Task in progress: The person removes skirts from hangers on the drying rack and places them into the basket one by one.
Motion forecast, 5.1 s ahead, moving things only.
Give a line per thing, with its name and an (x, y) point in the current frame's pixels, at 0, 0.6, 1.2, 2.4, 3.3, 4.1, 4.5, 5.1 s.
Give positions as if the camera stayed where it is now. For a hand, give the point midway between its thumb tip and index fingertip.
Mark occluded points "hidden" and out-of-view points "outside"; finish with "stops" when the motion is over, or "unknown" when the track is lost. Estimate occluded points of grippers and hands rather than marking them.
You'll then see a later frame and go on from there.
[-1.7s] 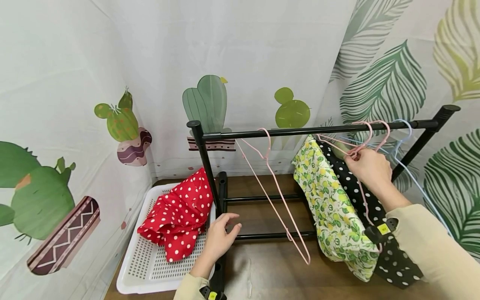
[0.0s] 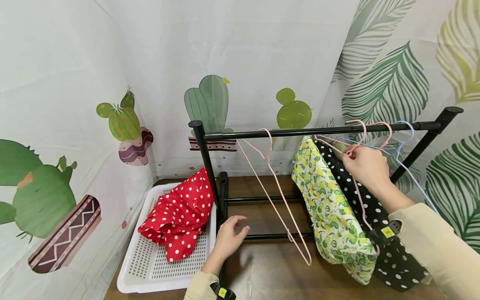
lemon-print skirt: (331, 208) (326, 209) (319, 209) (307, 209) (300, 209) (300, 211) (296, 212) (291, 212)
pink wire hanger: (353, 174) (344, 174) (336, 176) (324, 179) (316, 180) stops
left hand: (250, 224) (254, 223) (259, 221) (267, 214) (281, 215) (280, 213) (278, 216) (271, 217)
right hand: (355, 158) (345, 158) (335, 161) (325, 162) (316, 164) stops

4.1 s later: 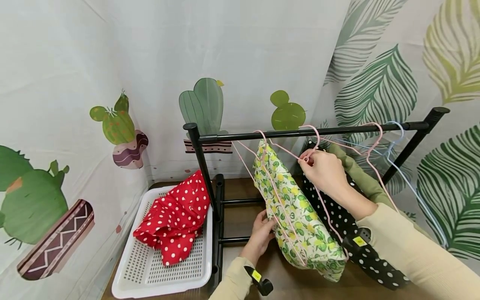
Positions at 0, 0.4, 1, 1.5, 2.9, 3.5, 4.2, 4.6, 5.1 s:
lemon-print skirt: (295, 212) (292, 212) (287, 212) (288, 213) (287, 213) (288, 213) (284, 213) stops
left hand: (276, 214) (274, 217) (267, 218) (267, 219) (280, 219) (275, 218) (270, 217) (261, 214) (259, 212)
right hand: (309, 166) (309, 167) (308, 168) (304, 165) (293, 164) (293, 164) (297, 165) (300, 164) (300, 162)

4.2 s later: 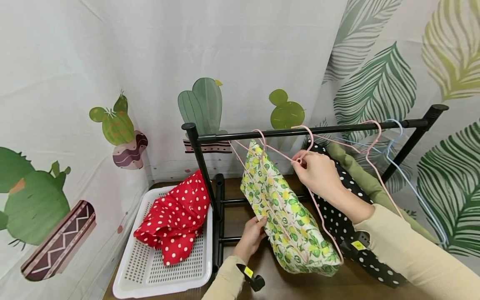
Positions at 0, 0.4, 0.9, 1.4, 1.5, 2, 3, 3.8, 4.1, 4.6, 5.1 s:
lemon-print skirt: (283, 212) (282, 213) (283, 213) (280, 213) (279, 213) (275, 213) (272, 212) (268, 211) (266, 210) (266, 209) (262, 209)
left hand: (270, 217) (261, 213) (259, 211) (257, 212) (256, 212) (250, 212) (240, 216) (228, 217) (221, 216) (214, 216) (206, 216)

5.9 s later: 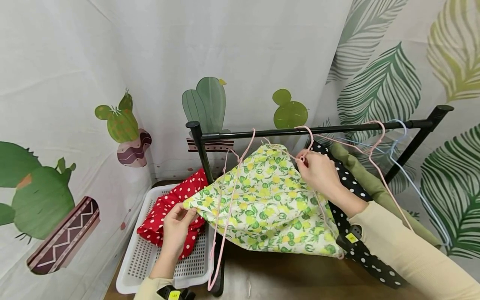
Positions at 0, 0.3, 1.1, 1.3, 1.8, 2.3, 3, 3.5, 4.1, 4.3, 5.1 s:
lemon-print skirt: (266, 204) (250, 213) (209, 217) (203, 214) (188, 208) (173, 203) (162, 210) (174, 219) (178, 234) (180, 236) (184, 241)
pink wire hanger: (307, 183) (308, 185) (307, 185) (307, 185) (306, 185) (304, 185) (299, 186) (297, 185) (292, 185) (290, 185) (285, 186)
left hand: (196, 208) (187, 199) (164, 179) (154, 174) (130, 165) (109, 156) (121, 166) (142, 177) (163, 197) (168, 202) (188, 228)
right hand: (300, 162) (301, 160) (300, 160) (301, 160) (301, 160) (299, 160) (294, 161) (293, 161) (286, 162) (286, 162) (281, 163)

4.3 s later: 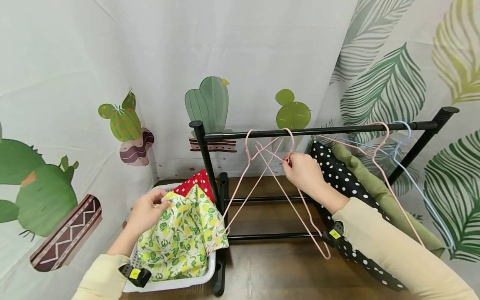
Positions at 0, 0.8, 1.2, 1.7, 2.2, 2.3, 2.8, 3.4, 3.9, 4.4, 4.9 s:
lemon-print skirt: (181, 235) (186, 240) (184, 243) (183, 245) stops
pink wire hanger: (293, 186) (287, 187) (284, 186) (281, 187) (279, 187) (278, 187) stops
left hand: (170, 201) (190, 227) (193, 236) (198, 242) (199, 243) (199, 242) (197, 236) (196, 227) (194, 218) (200, 215) (206, 213)
right hand: (288, 162) (283, 163) (280, 163) (275, 163) (272, 163) (271, 163) (272, 163) (277, 165) (280, 171) (282, 176) (286, 178)

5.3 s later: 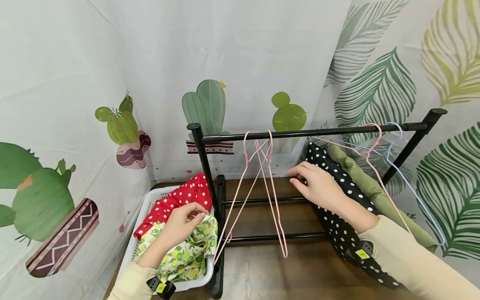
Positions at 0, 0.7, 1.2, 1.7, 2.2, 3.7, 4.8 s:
left hand: (207, 216) (212, 216) (213, 215) (215, 214) (218, 213) (225, 215) (230, 218)
right hand: (292, 178) (304, 180) (317, 175) (340, 167) (358, 162) (372, 158) (366, 158)

